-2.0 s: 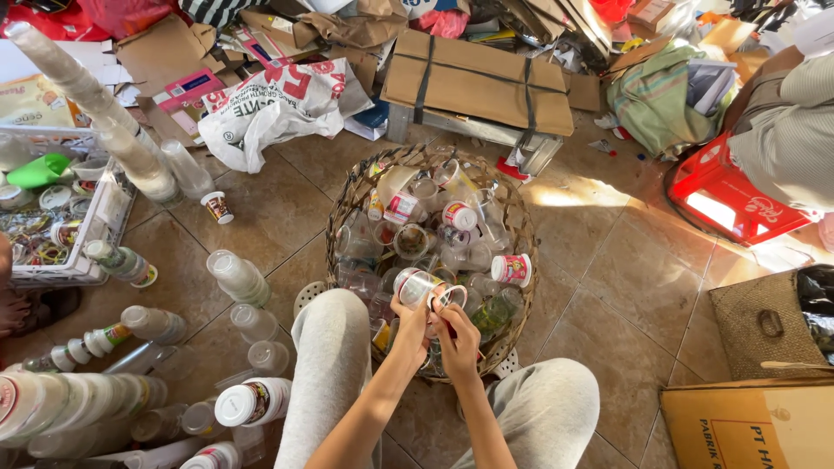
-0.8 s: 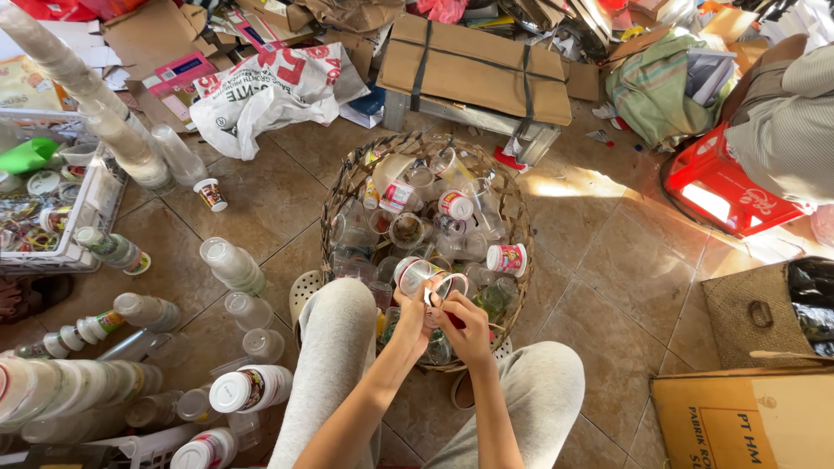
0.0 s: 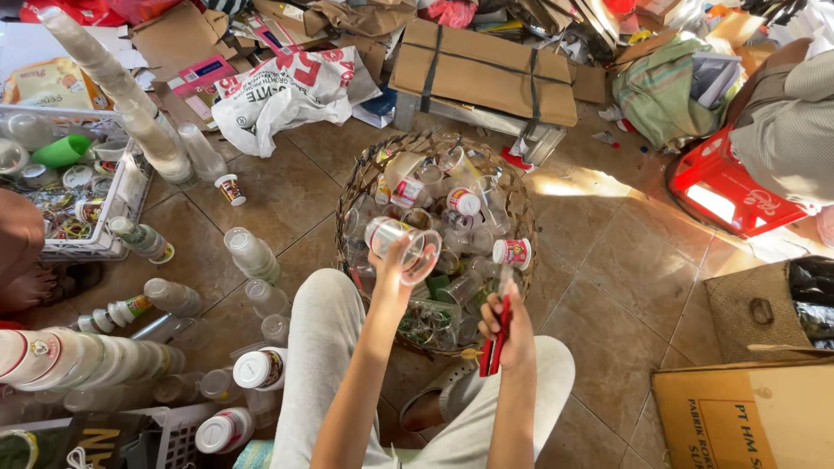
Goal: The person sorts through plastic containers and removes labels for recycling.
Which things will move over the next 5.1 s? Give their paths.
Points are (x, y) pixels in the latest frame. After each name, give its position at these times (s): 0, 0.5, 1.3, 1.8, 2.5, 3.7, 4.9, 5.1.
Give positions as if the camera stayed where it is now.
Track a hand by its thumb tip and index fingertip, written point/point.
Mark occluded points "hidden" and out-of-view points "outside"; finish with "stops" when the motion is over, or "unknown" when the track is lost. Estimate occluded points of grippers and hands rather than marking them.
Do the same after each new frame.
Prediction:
stack of clear plastic cups with printed labels: (401, 248) (406, 260) (426, 271) (412, 270) (391, 271) (404, 274) (410, 275) (414, 275)
red utility knife: (496, 328) (467, 339) (470, 334) (476, 334) (456, 330) (450, 330) (460, 322) (462, 323)
left hand: (407, 235)/(381, 241) (399, 242)/(387, 248) (403, 261)/(431, 257) (392, 263)/(421, 255) (370, 274)/(403, 258) (381, 261)/(420, 258) (388, 264)/(428, 262) (394, 263)/(431, 264)
right hand: (518, 284)/(499, 290) (443, 323)/(449, 308) (477, 285)/(470, 288) (485, 308)/(483, 285) (432, 323)/(432, 325) (429, 315)/(432, 325) (441, 310)/(441, 313) (442, 311)/(443, 315)

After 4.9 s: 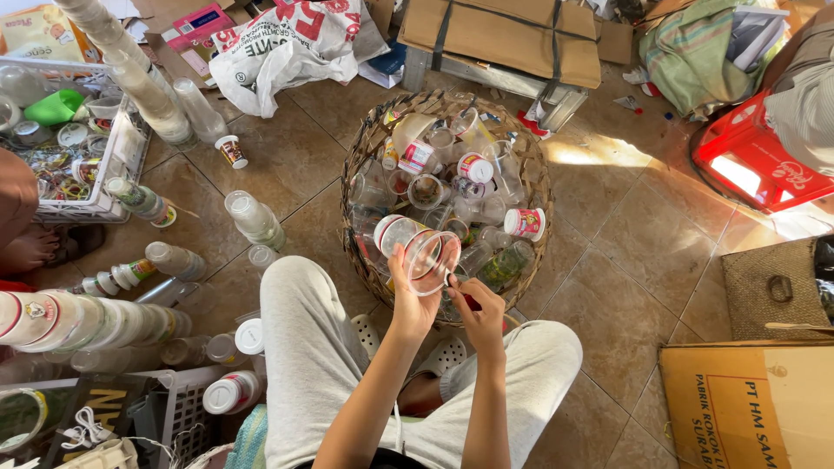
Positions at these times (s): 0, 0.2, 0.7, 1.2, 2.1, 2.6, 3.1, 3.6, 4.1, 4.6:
stack of clear plastic cups with printed labels: (417, 250) (420, 250) (428, 256) (432, 258) (431, 254) (419, 255) (428, 258) (427, 256) (435, 259) (445, 262)
red utility knife: (468, 298) (470, 300) (482, 309) (479, 304) (473, 304) (467, 300) (485, 297) (480, 306) (489, 305) (499, 304)
left hand: (393, 239)/(435, 237) (399, 239)/(438, 239) (400, 238)/(438, 247) (405, 236)/(448, 245) (402, 234)/(442, 243) (387, 238)/(426, 241) (401, 239)/(438, 246) (398, 238)/(436, 243) (409, 237)/(445, 248) (427, 239)/(455, 253)
right hand: (448, 286)/(448, 290) (450, 287)/(451, 291) (457, 296)/(463, 305) (458, 293)/(458, 299) (452, 290)/(453, 298) (447, 289)/(446, 280) (468, 285)/(467, 278) (454, 293)/(458, 299) (463, 294)/(470, 300) (477, 290)/(479, 291)

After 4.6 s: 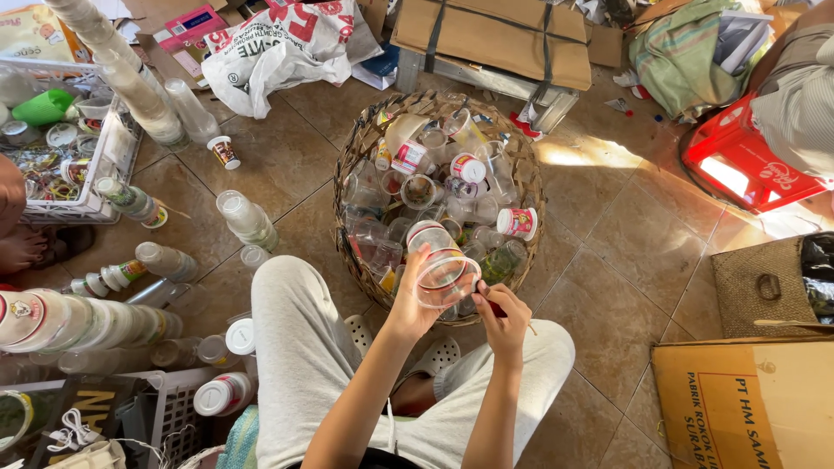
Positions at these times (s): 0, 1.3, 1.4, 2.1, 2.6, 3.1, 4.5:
red utility knife: (494, 306) (494, 309) (485, 309) (481, 309) (486, 317) (472, 313) (468, 307)
left hand: (423, 242)/(451, 256) (451, 263)/(454, 254) (448, 266)/(455, 254) (465, 276)/(456, 259) (460, 273)/(460, 247) (454, 270)/(449, 265) (462, 275)/(458, 254)
right hand: (472, 292)/(474, 293) (475, 293)/(477, 289) (465, 294)/(468, 289) (462, 295)/(462, 295) (465, 306)/(465, 308) (450, 300)/(454, 307) (479, 287)/(466, 295)

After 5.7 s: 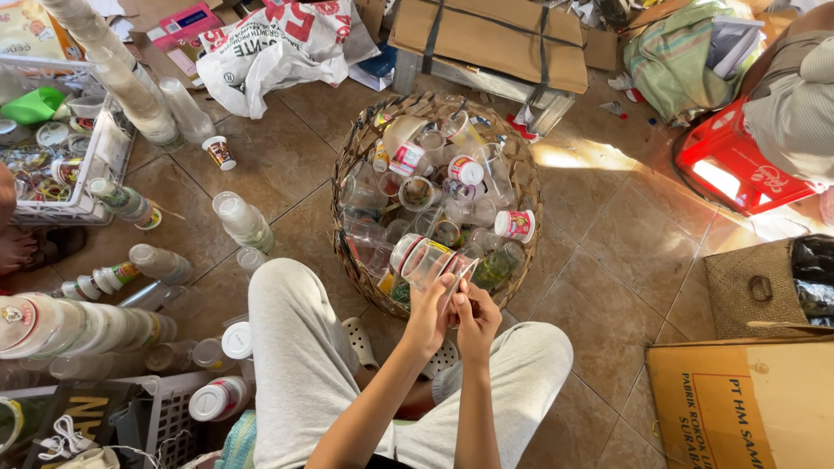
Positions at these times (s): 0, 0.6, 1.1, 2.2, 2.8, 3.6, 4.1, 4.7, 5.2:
left hand: (452, 273)/(451, 255) (456, 277)/(457, 256) (454, 284)/(456, 262) (454, 284)/(460, 263) (446, 280)/(448, 264) (442, 279)/(447, 265) (439, 274)/(447, 255) (422, 251)/(445, 248) (442, 268)/(438, 253)
right hand: (460, 293)/(456, 294) (471, 287)/(464, 298) (482, 283)/(470, 293) (479, 285)/(468, 292) (474, 281)/(463, 289) (475, 281)/(464, 289) (468, 282)/(461, 288) (465, 289)/(463, 277) (442, 297)/(448, 281)

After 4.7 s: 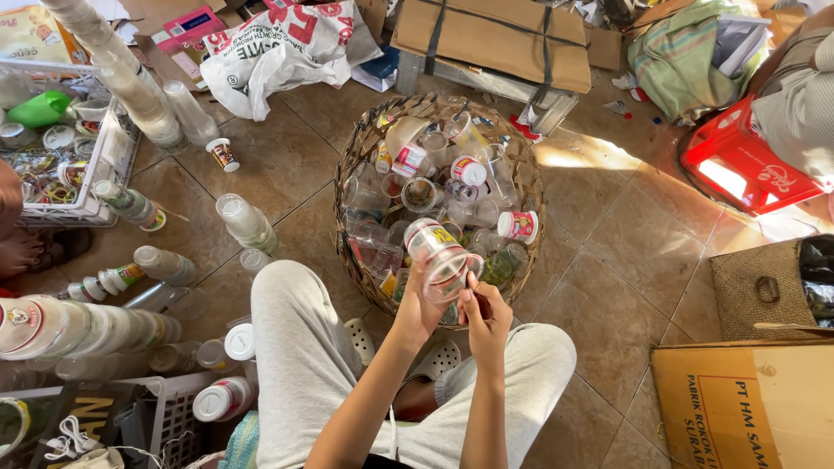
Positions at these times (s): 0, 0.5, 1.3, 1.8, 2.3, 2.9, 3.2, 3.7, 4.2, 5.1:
stack of clear plastic cups with printed labels: (439, 257) (442, 262) (447, 266) (443, 266) (423, 262) (429, 261) (433, 260) (428, 257) (443, 266) (442, 267)
red utility knife: (469, 309) (465, 311) (475, 310) (479, 315) (478, 309) (489, 310) (489, 314) (472, 329) (458, 325) (469, 314)
left hand: (423, 253)/(446, 249) (443, 270)/(439, 255) (459, 280)/(445, 260) (453, 280)/(446, 255) (424, 274)/(434, 245) (416, 270)/(441, 247) (415, 261)/(442, 242) (424, 269)/(430, 239) (449, 255)/(452, 259) (457, 270)/(450, 263)
right hand: (466, 291)/(464, 279) (443, 299)/(449, 283) (470, 289)/(467, 292) (460, 300)/(459, 294) (476, 302)/(475, 293) (475, 299)/(476, 285) (476, 302)/(475, 285) (450, 326)/(453, 307) (432, 313)/(433, 310) (453, 294)/(450, 298)

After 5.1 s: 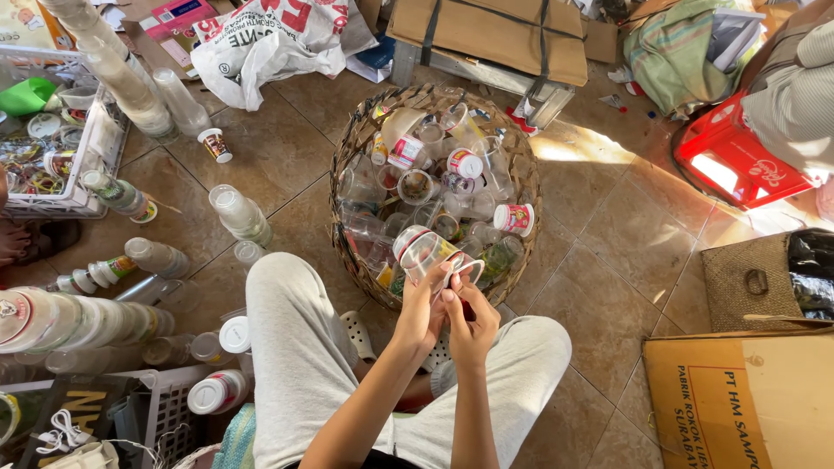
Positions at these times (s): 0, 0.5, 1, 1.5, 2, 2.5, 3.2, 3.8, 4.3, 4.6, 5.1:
stack of clear plastic cups with printed labels: (435, 261) (431, 261) (427, 263) (432, 265) (434, 267) (413, 258) (410, 256) (390, 250) (392, 253) (397, 256) (411, 260)
red utility knife: (463, 307) (461, 299) (471, 298) (467, 308) (480, 302) (487, 325) (479, 331) (466, 309) (433, 306) (422, 314) (415, 317)
left hand: (451, 263)/(444, 256) (447, 260)/(434, 251) (449, 264)/(426, 254) (447, 265)/(435, 262) (450, 267)/(432, 259) (422, 252)/(414, 248) (419, 249)/(411, 247) (399, 239)/(391, 237) (400, 245)/(399, 241) (398, 241)/(406, 241) (406, 240)/(419, 245)
right hand: (447, 287)/(443, 292) (452, 286)/(446, 299) (462, 279)/(455, 289) (446, 295)/(448, 313) (465, 285)/(461, 284) (527, 285)/(502, 260) (494, 287)/(483, 282) (455, 282)/(457, 283) (415, 305)/(426, 302) (410, 318)/(418, 319) (406, 322)/(412, 321)

